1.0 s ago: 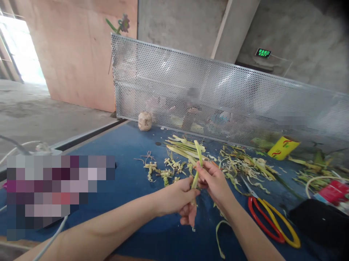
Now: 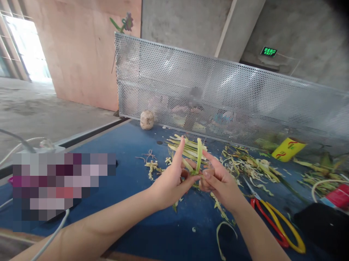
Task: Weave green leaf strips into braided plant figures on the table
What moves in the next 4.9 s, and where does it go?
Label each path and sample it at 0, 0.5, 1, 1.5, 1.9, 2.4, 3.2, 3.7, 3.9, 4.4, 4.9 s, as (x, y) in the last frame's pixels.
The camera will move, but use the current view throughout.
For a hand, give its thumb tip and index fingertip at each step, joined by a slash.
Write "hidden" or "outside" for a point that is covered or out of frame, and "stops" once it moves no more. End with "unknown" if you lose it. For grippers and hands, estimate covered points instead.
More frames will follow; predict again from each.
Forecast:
woven green leaf strip piece: (196, 173) (197, 174) (191, 171) (187, 165) (186, 167) (189, 166) (191, 166) (194, 167) (191, 166) stops
left hand: (199, 177)/(181, 139) (198, 178)/(186, 143) (193, 165)/(180, 149) (186, 159)/(174, 145) (190, 166)/(172, 147) (192, 170)/(175, 144) (188, 169)/(173, 140) (192, 170)/(176, 141) (191, 170)/(176, 148) (189, 168)/(180, 151) (190, 168)/(185, 155)
right hand: (204, 171)/(201, 150) (207, 172)/(203, 150) (202, 169)/(198, 150) (202, 168)/(197, 154) (192, 177)/(185, 176) (192, 174)/(191, 174) (193, 168)/(197, 173) (193, 169)/(197, 171) (192, 170)/(197, 165) (197, 173)/(194, 167) (201, 173)/(192, 171)

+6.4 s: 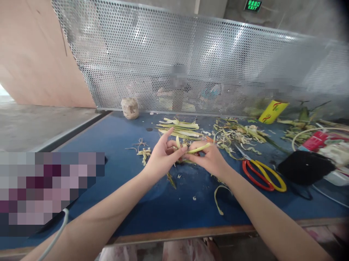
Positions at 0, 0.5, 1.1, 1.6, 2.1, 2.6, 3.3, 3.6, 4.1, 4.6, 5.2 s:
left hand: (188, 149)/(174, 129) (182, 150)/(169, 130) (187, 149)/(174, 127) (192, 158)/(178, 126) (193, 165)/(182, 131) (193, 154)/(179, 130) (190, 152)/(171, 128) (190, 149)/(170, 128) (187, 150)/(167, 127) (187, 152)/(170, 128) (186, 152)/(173, 134)
right hand: (184, 156)/(190, 161) (187, 157)/(184, 159) (186, 154)/(185, 150) (192, 151)/(193, 149) (188, 153)/(195, 155) (192, 149)/(197, 154) (191, 148)/(192, 152) (194, 144)/(193, 149) (191, 144)/(190, 150) (192, 146)/(192, 152) (189, 153)/(185, 154)

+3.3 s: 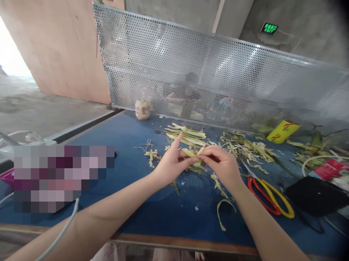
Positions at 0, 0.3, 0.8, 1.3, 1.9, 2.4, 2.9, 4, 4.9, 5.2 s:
left hand: (199, 159)/(182, 134) (199, 157)/(181, 133) (196, 157)/(179, 132) (196, 159)/(181, 133) (194, 159)/(182, 140) (190, 167)/(184, 135) (191, 160)/(182, 128) (193, 157)/(170, 121) (194, 158)/(171, 122) (194, 154)/(173, 125)
right hand: (200, 156)/(200, 160) (203, 153)/(201, 157) (200, 151)/(198, 158) (201, 154)/(199, 160) (197, 160)/(193, 161) (196, 160)/(196, 161) (200, 156)/(198, 158) (202, 154)/(199, 157) (201, 155)/(207, 151) (206, 150)/(206, 147)

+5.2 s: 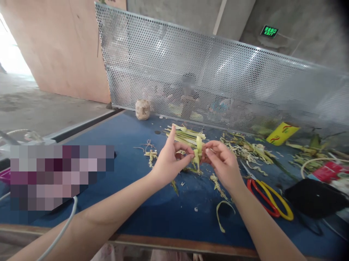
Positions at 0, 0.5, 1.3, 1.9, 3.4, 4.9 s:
left hand: (194, 155)/(173, 126) (190, 152)/(172, 126) (187, 154)/(185, 132) (192, 154)/(183, 130) (191, 152)/(184, 128) (197, 160)/(193, 136)
right hand: (206, 151)/(206, 148) (198, 158)/(198, 150) (194, 158)/(195, 149) (196, 157)/(194, 139) (199, 154)/(194, 143) (201, 152)/(204, 162)

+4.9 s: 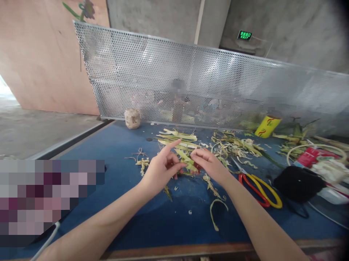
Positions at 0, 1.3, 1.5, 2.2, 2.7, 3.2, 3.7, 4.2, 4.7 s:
woven green leaf strip piece: (189, 162) (186, 164) (184, 165) (180, 172) (180, 167) (182, 165) (184, 170) (180, 173) (186, 175)
left hand: (185, 164)/(180, 141) (189, 176)/(177, 142) (189, 172)/(177, 137) (187, 180)/(184, 151) (187, 175)/(181, 145) (185, 167)/(174, 143) (188, 174)/(175, 145) (184, 179)/(180, 145) (186, 179)/(188, 152)
right hand: (189, 155)/(194, 165) (191, 156)/(194, 167) (188, 158)/(191, 169) (183, 168)/(187, 175) (183, 170)/(190, 179) (188, 165)/(193, 175) (185, 164)/(190, 167) (185, 176)/(192, 181) (188, 167)/(199, 177)

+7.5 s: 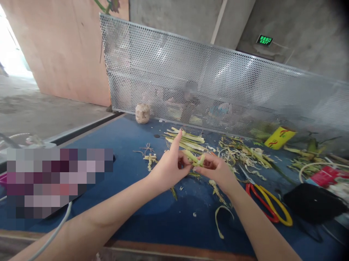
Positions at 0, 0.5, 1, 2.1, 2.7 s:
left hand: (190, 168)/(181, 132) (189, 165)/(188, 132) (190, 166)/(188, 131) (192, 171)/(187, 136) (205, 187)/(191, 154)
right hand: (193, 169)/(196, 166) (192, 162)/(192, 170) (193, 163)/(197, 168) (198, 161)/(196, 166) (195, 162)/(195, 161)

